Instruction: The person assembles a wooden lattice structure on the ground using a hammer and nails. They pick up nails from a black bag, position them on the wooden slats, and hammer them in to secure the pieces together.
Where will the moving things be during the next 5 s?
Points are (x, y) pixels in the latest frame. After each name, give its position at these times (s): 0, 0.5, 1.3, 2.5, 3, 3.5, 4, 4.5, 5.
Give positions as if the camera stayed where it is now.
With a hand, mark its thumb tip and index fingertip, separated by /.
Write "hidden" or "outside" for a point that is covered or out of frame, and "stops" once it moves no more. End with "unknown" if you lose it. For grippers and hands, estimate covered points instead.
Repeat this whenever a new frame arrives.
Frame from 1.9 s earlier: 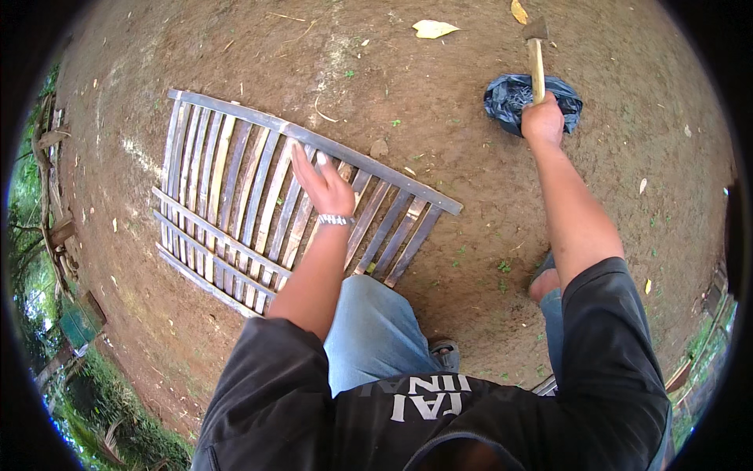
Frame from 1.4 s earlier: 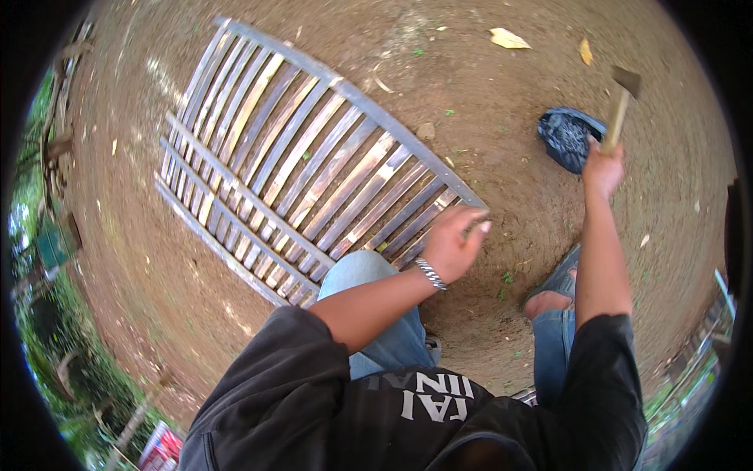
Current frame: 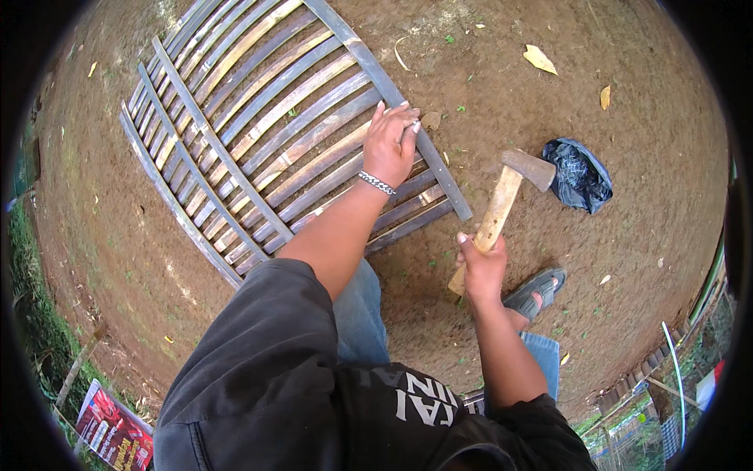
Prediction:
hatchet with wooden handle: (502, 203) (490, 186) (586, 216) (614, 343) hidden hidden hidden hidden hidden
left hand: (412, 122)/(416, 118) (431, 104)/(432, 99) (395, 121)/(393, 120) (420, 436)/(404, 431) outside outside unknown
right hand: (461, 236)/(475, 227) (455, 223)/(468, 217) (571, 270)/(581, 259) (599, 374)/(605, 366) unknown

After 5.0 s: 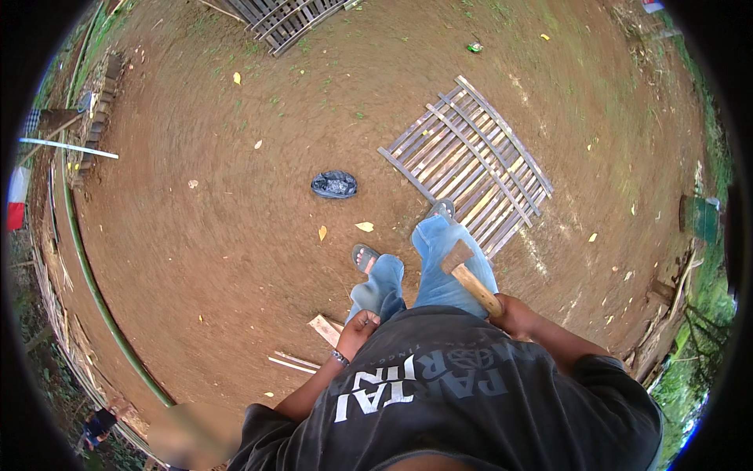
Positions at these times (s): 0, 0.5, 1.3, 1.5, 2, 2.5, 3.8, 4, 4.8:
hatchet with wooden handle: (472, 283) (504, 273) (445, 160) (441, 174) (428, 177) stops
left hand: (377, 319)/(377, 324) (420, 324)/(423, 328) (405, 177)/(404, 177) stops
right hand: (485, 324)/(487, 310) (520, 308)/(515, 299) (449, 182)/(450, 175) (446, 194)/(447, 187) (436, 190)/(436, 184) (435, 187)/(432, 178) stops

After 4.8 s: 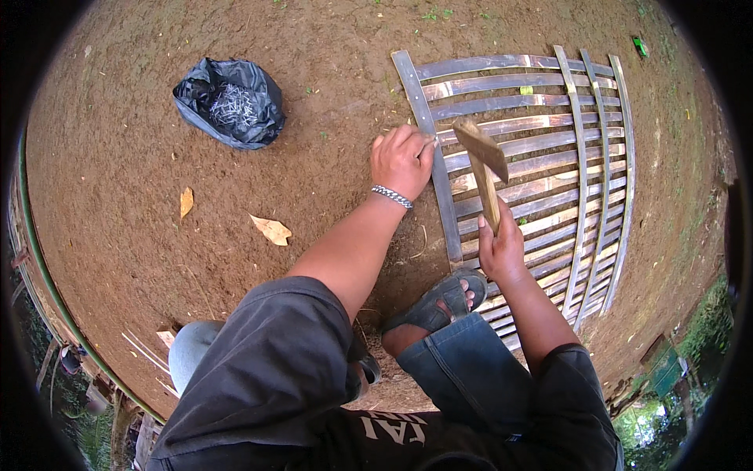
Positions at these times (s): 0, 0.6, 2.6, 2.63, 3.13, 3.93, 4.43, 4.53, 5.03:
hatchet with wooden handle: (484, 179) (488, 173) (481, 179) (493, 170) (523, 211) (484, 188) (550, 258) (550, 252) (542, 243)
left hand: (430, 145)/(428, 144) (425, 70)/(423, 46) (432, 75)/(440, 46) (430, 73)/(438, 45) (431, 72)/(439, 44) (435, 71)/(437, 41) (233, 104)/(233, 100) (240, 107)/(240, 102) (217, 105)/(216, 97)
right hand: (482, 221)/(488, 194) (488, 220)/(495, 194) (488, 219)/(497, 192) (492, 217)/(502, 190) (486, 218)/(493, 191) (496, 233)/(500, 207) (543, 292)/(551, 275) (542, 289)/(550, 273) (535, 281)/(543, 263)

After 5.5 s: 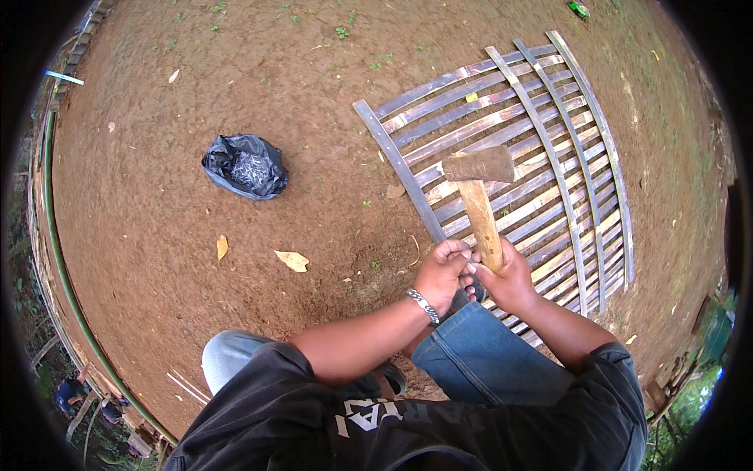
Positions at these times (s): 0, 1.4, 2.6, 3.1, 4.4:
hatchet with wooden handle: (479, 212) (472, 186) (476, 193) (460, 203) (456, 202)
small metal nail: (469, 254) (395, 208) (415, 185) stops
left hand: (467, 250)/(466, 249) (399, 210)/(397, 209) (412, 191)/(412, 185) stops
right hand: (476, 264)/(480, 244) (513, 186)/(497, 169) (513, 200)/(499, 184) (485, 228)/(483, 209) (481, 228)/(476, 208)

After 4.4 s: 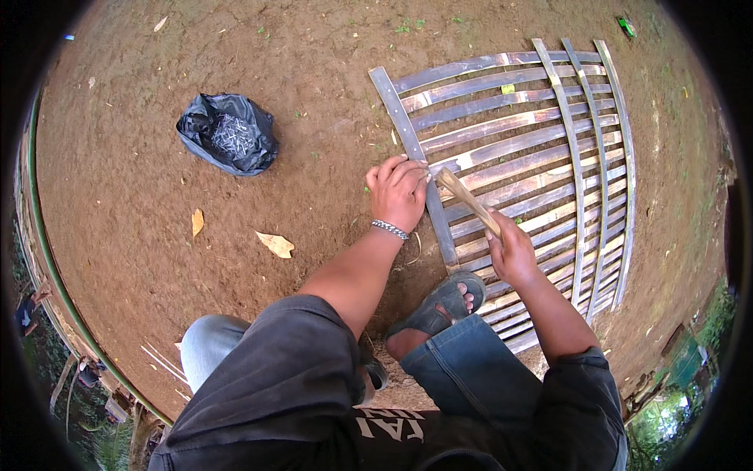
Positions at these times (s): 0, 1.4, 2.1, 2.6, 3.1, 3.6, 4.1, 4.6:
hatchet with wooden handle: (468, 200) (493, 188) (457, 207) (471, 207) (456, 203) (481, 239) (474, 235) (462, 216)
left hand: (422, 180)/(424, 174) (451, 168)/(475, 119) unknown
right hand: (491, 234)/(490, 211) (490, 227)/(498, 206) (482, 243)/(480, 215) (484, 242)/(486, 216) (483, 242)/(482, 217) (484, 248)/(484, 224) (488, 240)/(488, 216) (488, 237)/(485, 211)

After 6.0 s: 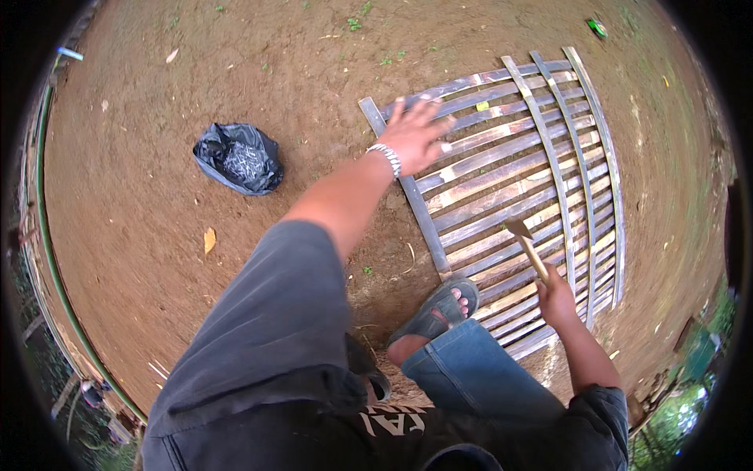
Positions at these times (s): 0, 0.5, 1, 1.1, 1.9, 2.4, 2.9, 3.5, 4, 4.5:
hatchet with wooden handle: (529, 251) (527, 273) (526, 270) (531, 268) (598, 298) (455, 251) (464, 282) (485, 268) (481, 233) (490, 215)
small metal nail: hidden hidden hidden hidden hidden (417, 262) (415, 322) (410, 276) hidden hidden
left hand: (438, 149)/(444, 121) (259, 164)/(255, 159) (247, 163)/(250, 157) (246, 161)/(248, 154) (261, 152)/(256, 131) (425, 285)/(425, 266) (413, 332)/(405, 305) (413, 282)/(413, 280) (418, 253)/(418, 242) (418, 243)/(416, 226)
right hand: (539, 285)/(541, 269) (525, 308)/(531, 296) (527, 303)/(533, 290) (533, 303)/(540, 290) (576, 339)/(586, 326) (431, 284)/(444, 269) (420, 317)/(435, 290) (448, 288)/(465, 277) (448, 264)/(478, 254) (463, 247)/(490, 240)

